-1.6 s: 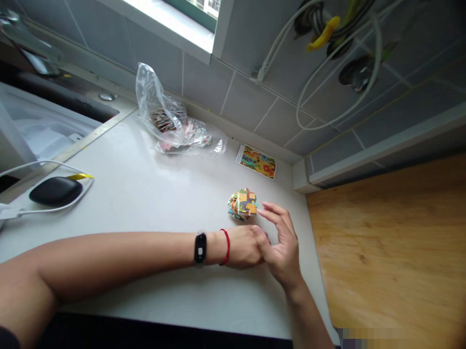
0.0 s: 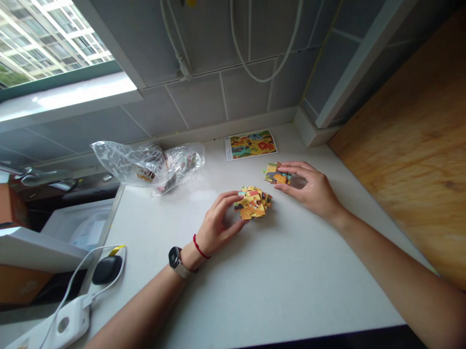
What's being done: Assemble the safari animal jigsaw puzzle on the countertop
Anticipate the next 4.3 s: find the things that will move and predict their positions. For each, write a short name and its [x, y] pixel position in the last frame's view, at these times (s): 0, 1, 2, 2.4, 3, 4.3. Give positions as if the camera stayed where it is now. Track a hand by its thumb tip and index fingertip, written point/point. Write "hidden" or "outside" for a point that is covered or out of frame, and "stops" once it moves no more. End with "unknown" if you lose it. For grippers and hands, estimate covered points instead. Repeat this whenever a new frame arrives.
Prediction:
orange lion puzzle piece: [252, 203] [255, 211] [270, 200] [292, 167] stops
green-topped stack of puzzle pieces: hidden hidden [240, 213] [226, 196] [214, 190] [213, 191]
blue elephant puzzle piece: hidden hidden hidden [253, 219] [253, 219] [264, 264]
yellow-green stack of puzzle pieces: hidden [254, 216] [270, 204] [292, 171] stops
left hand: [247, 220]/[245, 199] [251, 229]/[245, 201] [248, 226]/[243, 197] [233, 206]/[223, 188] [222, 198]/[213, 180] [246, 229]/[254, 215]
right hand: [275, 184]/[275, 170] [259, 231]/[247, 202] [268, 212]/[261, 193] [287, 175]/[288, 159] [281, 186]/[278, 164] [279, 275]/[259, 248]

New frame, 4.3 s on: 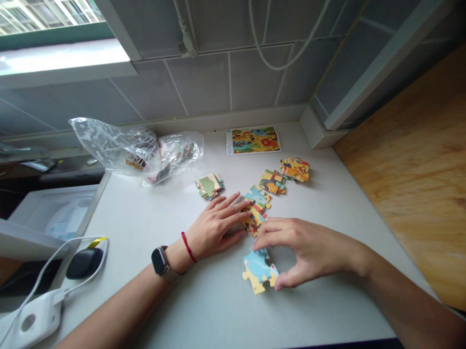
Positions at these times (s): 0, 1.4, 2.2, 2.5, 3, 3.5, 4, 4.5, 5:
orange lion puzzle piece: [295, 169] [295, 169] [295, 169] [295, 169] [292, 170] [290, 171] [248, 228] stops
yellow and red puzzle piece: [254, 222] [278, 227] [263, 235] stops
green and red puzzle piece: hidden [252, 214] [243, 215] [239, 225] [234, 228] hidden hidden hidden hidden
light blue and yellow puzzle piece: [258, 199] [258, 199] [252, 199] [248, 207] [246, 209] [242, 211] [222, 203] [210, 203] [210, 203]
left hand: [242, 230]/[252, 216] [245, 229]/[242, 221] [241, 226]/[246, 214] [243, 230]/[247, 221] [245, 233]/[246, 219] [242, 227]/[248, 219] [226, 212]/[234, 207] [248, 239]/[254, 217] [248, 235]/[250, 217]
right hand: [274, 283]/[255, 252] [286, 241]/[276, 223] [262, 221]/[253, 211] [268, 210]/[257, 206] [294, 179]/[295, 166] [286, 184]/[292, 169] [253, 242]/[248, 219] [270, 195]/[269, 178] [267, 189]/[267, 174]

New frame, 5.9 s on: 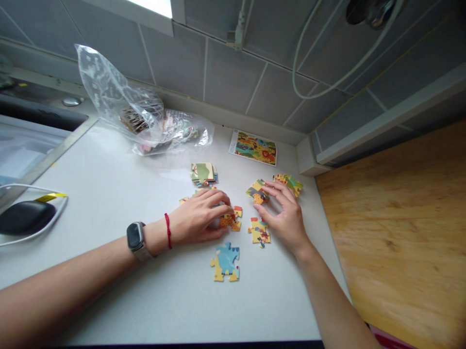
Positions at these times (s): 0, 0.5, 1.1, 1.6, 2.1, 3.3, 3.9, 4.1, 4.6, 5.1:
yellow, gray and orange puzzle piece: [257, 191] [236, 229] [242, 212] [232, 222] [230, 221] [227, 209] [227, 213] stops
orange lion puzzle piece: [233, 218] [230, 208] [227, 213] [246, 211] [239, 210] [243, 219] stops
left hand: [228, 227]/[233, 215] [226, 218]/[230, 205] [226, 221]/[232, 205] [230, 240]/[235, 210] [230, 232]/[241, 202] [229, 228]/[222, 202] [227, 220]/[234, 213] [227, 220]/[234, 213] [228, 220]/[232, 212] [227, 217]/[233, 205]
right hand: [257, 204]/[259, 189] [244, 247]/[240, 229] [250, 225]/[245, 212] [246, 225]/[247, 208] [236, 232]/[233, 212] [244, 230]/[242, 205] [248, 228]/[247, 213] [249, 227]/[246, 212] stops

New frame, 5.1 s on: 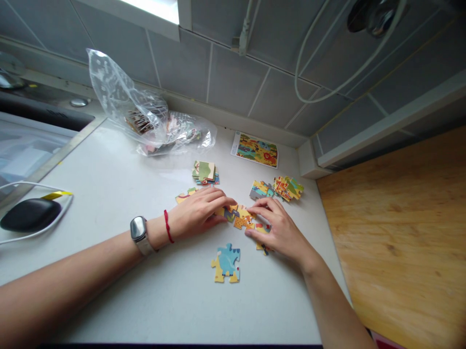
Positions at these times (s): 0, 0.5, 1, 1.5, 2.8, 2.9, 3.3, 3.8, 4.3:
left hand: [228, 218]/[235, 206] [224, 217]/[243, 210] [228, 210]/[233, 199] [225, 204]/[230, 199] [231, 220]/[235, 212] [231, 222]/[235, 212] [232, 224]/[235, 213] [231, 222]/[235, 213] [232, 232]/[234, 213]
right hand: [247, 229]/[245, 212] [244, 224]/[241, 207] [246, 219]/[246, 213] [245, 228]/[240, 211] [239, 227]/[237, 219] [239, 227]/[236, 219] [239, 227]/[236, 219] [239, 227]/[236, 219] [258, 207]/[256, 199]

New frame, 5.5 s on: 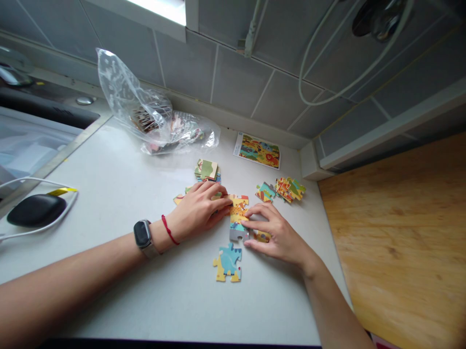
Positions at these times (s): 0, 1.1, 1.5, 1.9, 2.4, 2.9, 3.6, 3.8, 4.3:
left hand: [230, 208]/[232, 203] [230, 212]/[233, 204] [233, 233]/[241, 218] [229, 219]/[238, 211] [220, 213]/[234, 214] [222, 217]/[236, 215] [229, 217]/[236, 215] stops
right hand: [246, 241]/[238, 226] [254, 223]/[246, 212] [262, 210]/[255, 209] [249, 228]/[248, 213] [242, 240]/[244, 221] [244, 240]/[246, 223] [246, 237]/[238, 226] [247, 241]/[240, 225] [253, 236]/[245, 230]

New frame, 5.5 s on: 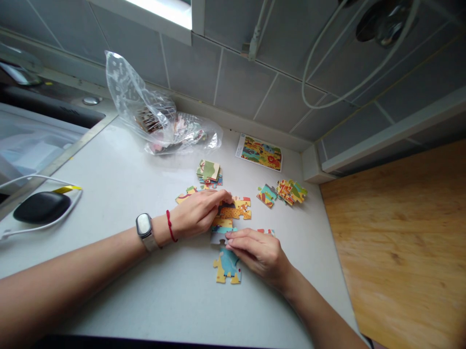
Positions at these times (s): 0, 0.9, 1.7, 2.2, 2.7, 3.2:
left hand: [217, 206]/[230, 207] [228, 214]/[236, 212] [232, 221]/[236, 215] [232, 233]/[239, 218] [230, 251]/[242, 223] [230, 251]/[241, 226]
right hand: [232, 249]/[225, 248] [244, 235]/[243, 237] [226, 268]/[230, 253] [259, 219]/[257, 222] [282, 197]/[292, 184] [286, 196]/[294, 186]

